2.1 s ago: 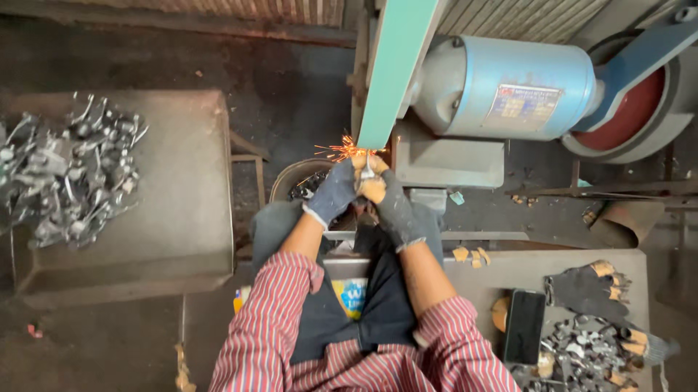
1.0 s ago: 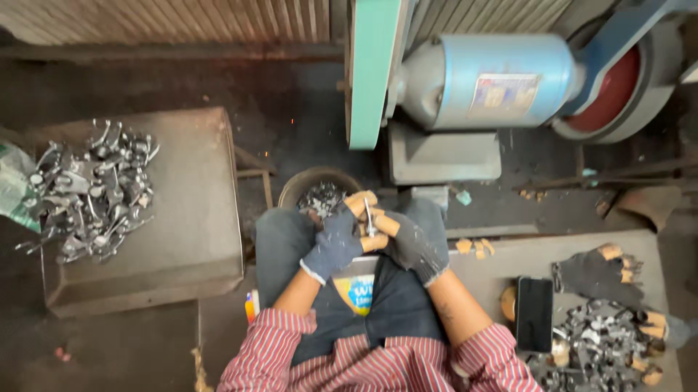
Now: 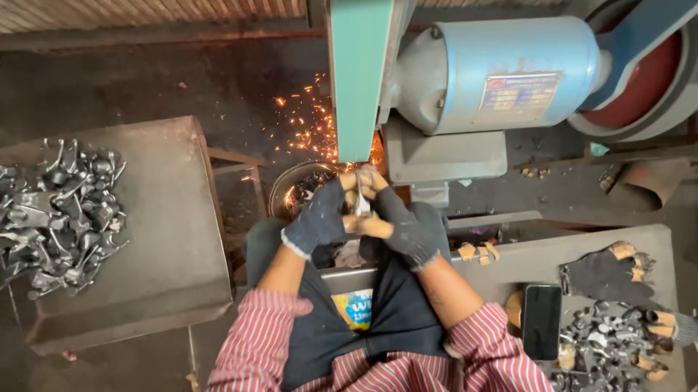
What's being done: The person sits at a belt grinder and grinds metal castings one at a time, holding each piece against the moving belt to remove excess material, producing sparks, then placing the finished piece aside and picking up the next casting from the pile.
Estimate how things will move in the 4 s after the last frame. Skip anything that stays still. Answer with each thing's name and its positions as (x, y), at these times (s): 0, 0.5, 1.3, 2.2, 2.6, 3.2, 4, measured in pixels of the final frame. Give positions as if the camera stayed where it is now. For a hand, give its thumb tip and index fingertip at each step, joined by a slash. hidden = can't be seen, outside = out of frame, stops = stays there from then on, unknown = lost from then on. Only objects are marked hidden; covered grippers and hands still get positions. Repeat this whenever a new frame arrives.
forked metal casting: (361, 199) (346, 161) (397, 144) hidden hidden hidden hidden
forked metal casting: hidden hidden hidden (75, 244) (362, 241) (345, 158) (368, 159)
left hand: (365, 217)/(368, 185) (340, 174)/(343, 169) (388, 173)/(380, 162) (115, 254)/(109, 254) (362, 268)/(346, 246) (351, 164)/(345, 159) (362, 160)/(363, 160)
right hand: (353, 205)/(355, 181) (354, 169)/(351, 173) (407, 137)/(397, 131) (332, 270)/(333, 245) (367, 240)/(360, 221) (351, 157)/(337, 156) (372, 160)/(364, 164)

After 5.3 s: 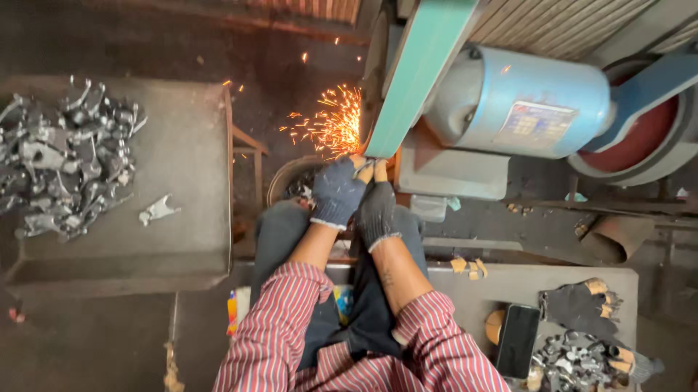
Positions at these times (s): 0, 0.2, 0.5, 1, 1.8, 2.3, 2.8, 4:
forked metal casting: (369, 164) (377, 169) (380, 163) (385, 165) (373, 200) (368, 174) (373, 190) (366, 190)
left hand: (369, 169)/(361, 164) (375, 178)/(372, 167) (366, 170)/(370, 162) (380, 167)/(378, 167) (374, 221)/(370, 193) (368, 168)/(382, 169) (372, 203)/(376, 176) (364, 176)/(372, 177)
right hand: (387, 162)/(365, 161) (373, 170)/(367, 169) (371, 163)/(368, 163) (392, 164)/(384, 163) (366, 204)/(371, 196) (362, 172)/(356, 167) (358, 199)/(365, 172) (369, 182)/(356, 176)

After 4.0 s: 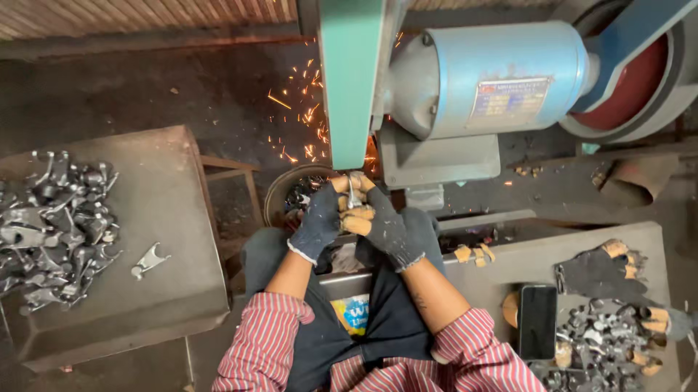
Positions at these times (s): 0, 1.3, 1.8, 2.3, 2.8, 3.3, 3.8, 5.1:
forked metal casting: (352, 196) (381, 166) (335, 202) hidden hidden hidden hidden hidden
forked metal casting: (149, 260) (149, 260) (149, 260) (323, 218) (347, 165) (375, 165) (381, 164) (350, 173)
left hand: (348, 182)/(356, 180) (382, 183)/(374, 181) (228, 217)/(228, 207) (320, 230)/(317, 222) (351, 171)/(347, 165) (367, 171)/(368, 167) (380, 171)/(380, 166) (354, 174)/(347, 168)
right hand: (353, 188)/(339, 183) (394, 160)/(381, 162) (383, 181)/(376, 176) (334, 222)/(326, 211) (354, 160)/(342, 172) (375, 165)/(365, 169) (394, 169)/(389, 162) (364, 166)/(346, 168)

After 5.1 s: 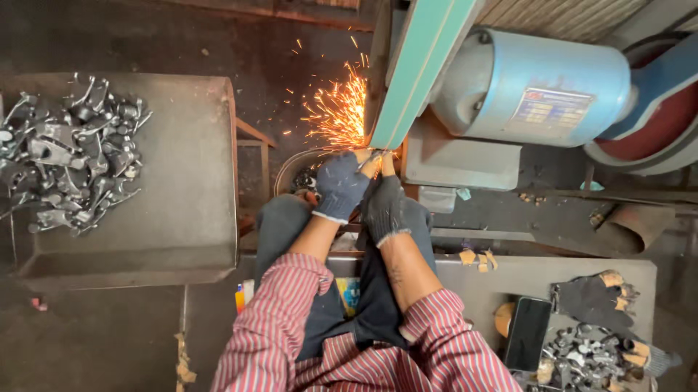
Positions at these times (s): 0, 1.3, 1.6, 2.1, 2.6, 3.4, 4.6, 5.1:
forked metal casting: (374, 159) (398, 155) (402, 155) (384, 184) (376, 177) (379, 210) (376, 180) (390, 151)
left hand: (377, 161)/(371, 155) (394, 157)/(393, 156) (403, 159)/(401, 160) (389, 214)/(394, 183) (376, 176)/(384, 168) (388, 237)/(389, 198) (382, 203)/(388, 167) (388, 158)/(382, 164)
right hand: (390, 155)/(372, 153) (408, 156)/(400, 155) (406, 172)/(407, 164) (387, 205)/(393, 176) (373, 172)/(369, 168) (388, 220)/(391, 196) (388, 181)/(377, 180) (393, 159)/(385, 162)

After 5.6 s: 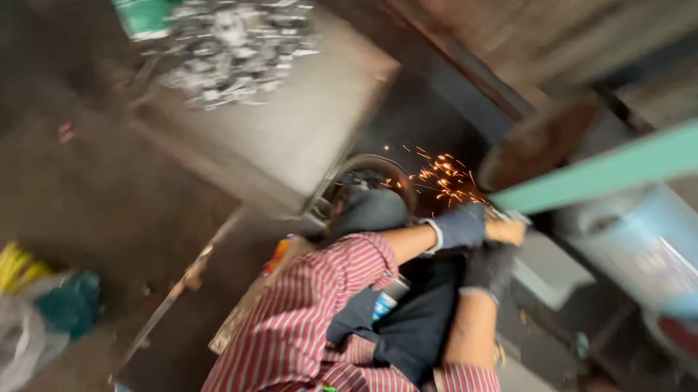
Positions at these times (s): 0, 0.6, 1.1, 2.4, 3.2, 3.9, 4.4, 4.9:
forked metal casting: hidden hidden (362, 147) (478, 210) (466, 227) (464, 203) (472, 210) (468, 204)
left hand: (505, 237)/(501, 235) (275, 41)/outside (347, 137)/(348, 117) (473, 210)/(475, 210) (455, 238)/(463, 222) (463, 212)/(460, 204) (455, 213)/(465, 213) (462, 203)/(461, 200)
right hand: (507, 219)/(497, 213) (391, 235)/(402, 220) (396, 240)/(405, 218) (484, 217)/(475, 210) (465, 236)/(485, 225) (474, 205)/(462, 202) (471, 210)/(467, 208) (472, 209)/(462, 208)

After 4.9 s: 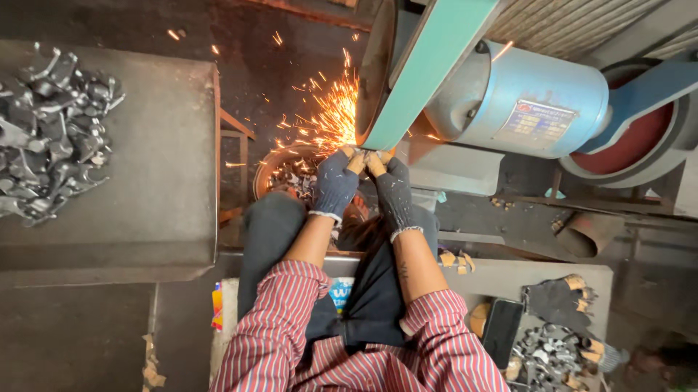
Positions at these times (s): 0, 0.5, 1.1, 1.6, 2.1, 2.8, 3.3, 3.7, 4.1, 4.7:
forked metal casting: (368, 154) (386, 156) (364, 190) (360, 167) (366, 176) (372, 202) (363, 171) (367, 190) (361, 159) (399, 160)
left hand: (361, 156)/(359, 154) (383, 158)/(380, 158) (360, 198)/(358, 179) (362, 153)/(373, 157) (367, 185)/(377, 168) (376, 232)/(382, 200) (363, 181)/(371, 170) (363, 209)/(375, 180) (356, 164)/(355, 158) (397, 175)/(392, 171)
right hand: (373, 157)/(366, 160) (395, 159)/(385, 159) (362, 199)/(371, 191) (356, 178)/(359, 155) (356, 190)/(362, 165) (372, 221)/(373, 189) (369, 164)/(359, 167) (368, 188)/(372, 168) (363, 166)/(358, 165) (399, 163)/(395, 158)

